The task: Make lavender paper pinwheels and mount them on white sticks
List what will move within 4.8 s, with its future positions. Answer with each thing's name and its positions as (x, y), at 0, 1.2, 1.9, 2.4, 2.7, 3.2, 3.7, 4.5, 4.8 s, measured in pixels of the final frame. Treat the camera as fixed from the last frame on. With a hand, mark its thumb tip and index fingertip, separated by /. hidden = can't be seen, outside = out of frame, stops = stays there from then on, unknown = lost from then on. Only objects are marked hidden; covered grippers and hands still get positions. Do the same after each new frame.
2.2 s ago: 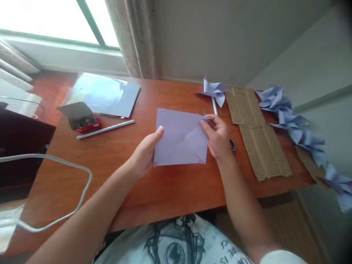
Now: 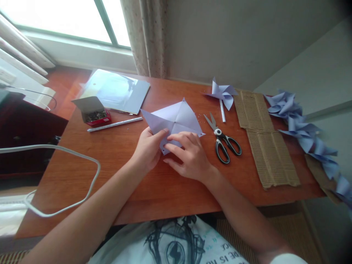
lavender paper pinwheel sheet: (174, 123) (176, 124) (178, 123) (182, 125) (183, 126) (183, 126) (181, 129) stops
left hand: (175, 130)/(171, 128) (173, 130)/(171, 128) (175, 129)/(176, 127) (186, 137)/(186, 131) (192, 151)/(186, 137) (188, 144)/(186, 135) (187, 140)/(184, 134) (186, 139)/(180, 134) (186, 140)/(177, 135)
right hand: (165, 158)/(164, 148) (179, 144)/(174, 145) (188, 136)/(184, 137) (192, 134)/(190, 134) (193, 133)/(190, 134) (191, 133)/(189, 133) (191, 134)/(190, 134) (189, 136)/(188, 138) (187, 138)/(186, 140)

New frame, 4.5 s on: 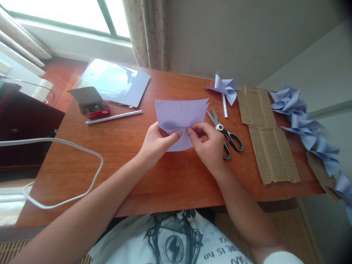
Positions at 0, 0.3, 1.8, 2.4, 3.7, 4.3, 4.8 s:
right hand: (190, 130)/(189, 132) (187, 132)/(187, 134) (185, 135)/(184, 136) (186, 135)/(185, 137) (208, 121)/(211, 116) (205, 127)/(204, 125) (189, 134)/(183, 134)

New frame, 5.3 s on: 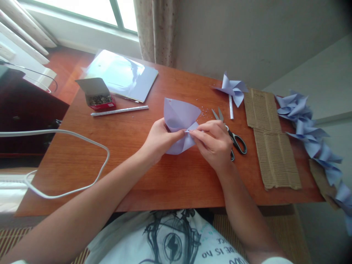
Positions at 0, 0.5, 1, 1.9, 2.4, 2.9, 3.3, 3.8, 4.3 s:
lavender paper pinwheel sheet: (181, 125) (181, 125) (181, 124) (190, 131) (192, 137) (191, 135) (189, 135) stops
left hand: (189, 132)/(187, 126) (193, 132)/(188, 125) (196, 131)/(189, 125) (186, 138)/(186, 135) (186, 140)/(187, 139) (186, 138)/(186, 137) (186, 138)/(188, 132) stops
right hand: (195, 134)/(188, 134) (194, 134)/(188, 136) (195, 133)/(191, 134) (211, 128)/(206, 122) (201, 130)/(199, 120) (198, 130)/(200, 128) (195, 133)/(196, 132) (194, 134)/(195, 133) (196, 132)/(195, 135)

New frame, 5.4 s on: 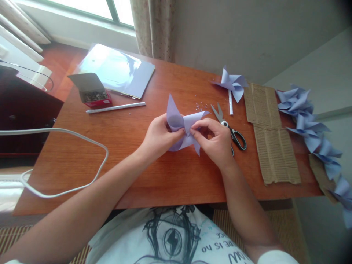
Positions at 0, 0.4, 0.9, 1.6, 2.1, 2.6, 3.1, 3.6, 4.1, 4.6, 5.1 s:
lavender paper pinwheel sheet: (184, 128) (185, 128) (185, 129) (186, 127) (191, 128) (192, 129) (194, 130) (196, 134) (196, 135) (189, 123) (182, 118)
left hand: (188, 131)/(186, 125) (188, 132)/(187, 125) (190, 132)/(187, 124) (189, 130)/(186, 121) (192, 130)/(187, 125) (192, 131)/(188, 125) (193, 132)/(190, 126) (195, 137)/(193, 129) (196, 139)/(195, 130) (189, 124)/(186, 120) (182, 124)/(178, 125)
right hand: (193, 131)/(192, 131) (192, 130)/(193, 130) (195, 129)/(192, 131) (197, 128)/(196, 129) (196, 130)/(194, 126) (192, 135)/(194, 130) (191, 136)/(192, 129) (193, 139)/(196, 133) (193, 138)/(195, 134) (199, 125)/(201, 122) (192, 129)/(190, 129)

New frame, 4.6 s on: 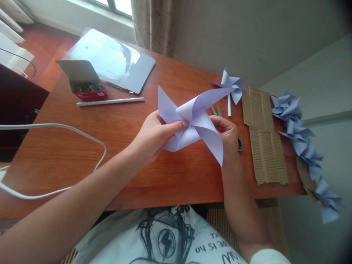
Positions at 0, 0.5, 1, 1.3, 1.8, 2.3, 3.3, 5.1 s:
lavender paper pinwheel sheet: (190, 122) (183, 117) (185, 119) (185, 119) (184, 120) (187, 121) (190, 125) (191, 124)
left hand: (192, 124)/(187, 119) (183, 123)/(179, 123) (186, 126)/(181, 127) (185, 129)/(182, 128) (189, 127)/(183, 124) (188, 124)/(183, 120) (195, 132)/(189, 120) (190, 132)/(182, 118)
right hand: (201, 125)/(202, 122) (193, 129)/(191, 128) (192, 127)/(189, 128) (192, 127)/(190, 127) (192, 126)/(192, 129) (196, 124)/(206, 111) (191, 127)/(197, 122) unknown

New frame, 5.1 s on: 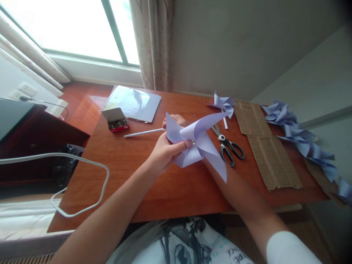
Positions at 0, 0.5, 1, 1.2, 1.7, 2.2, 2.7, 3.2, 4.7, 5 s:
lavender paper pinwheel sheet: (194, 140) (180, 127) (184, 131) (186, 131) (184, 139) (181, 143) (187, 141) (183, 141) (179, 143) (174, 143)
white stick: hidden (206, 125) (209, 136) (207, 141) (198, 153) (196, 161) (195, 162) (195, 162) (179, 148) (180, 145)
small metal thumbtack: (194, 142) (179, 129) (183, 132) (186, 133) hidden hidden hidden hidden hidden hidden
left hand: (194, 146)/(187, 137) (181, 129)/(177, 127) (185, 133)/(181, 131) (188, 134)/(183, 133) (184, 140)/(180, 133) (185, 141)/(176, 135) (193, 139)/(184, 134) (185, 136)/(180, 133) (185, 139)/(184, 131) (186, 139)/(187, 126)

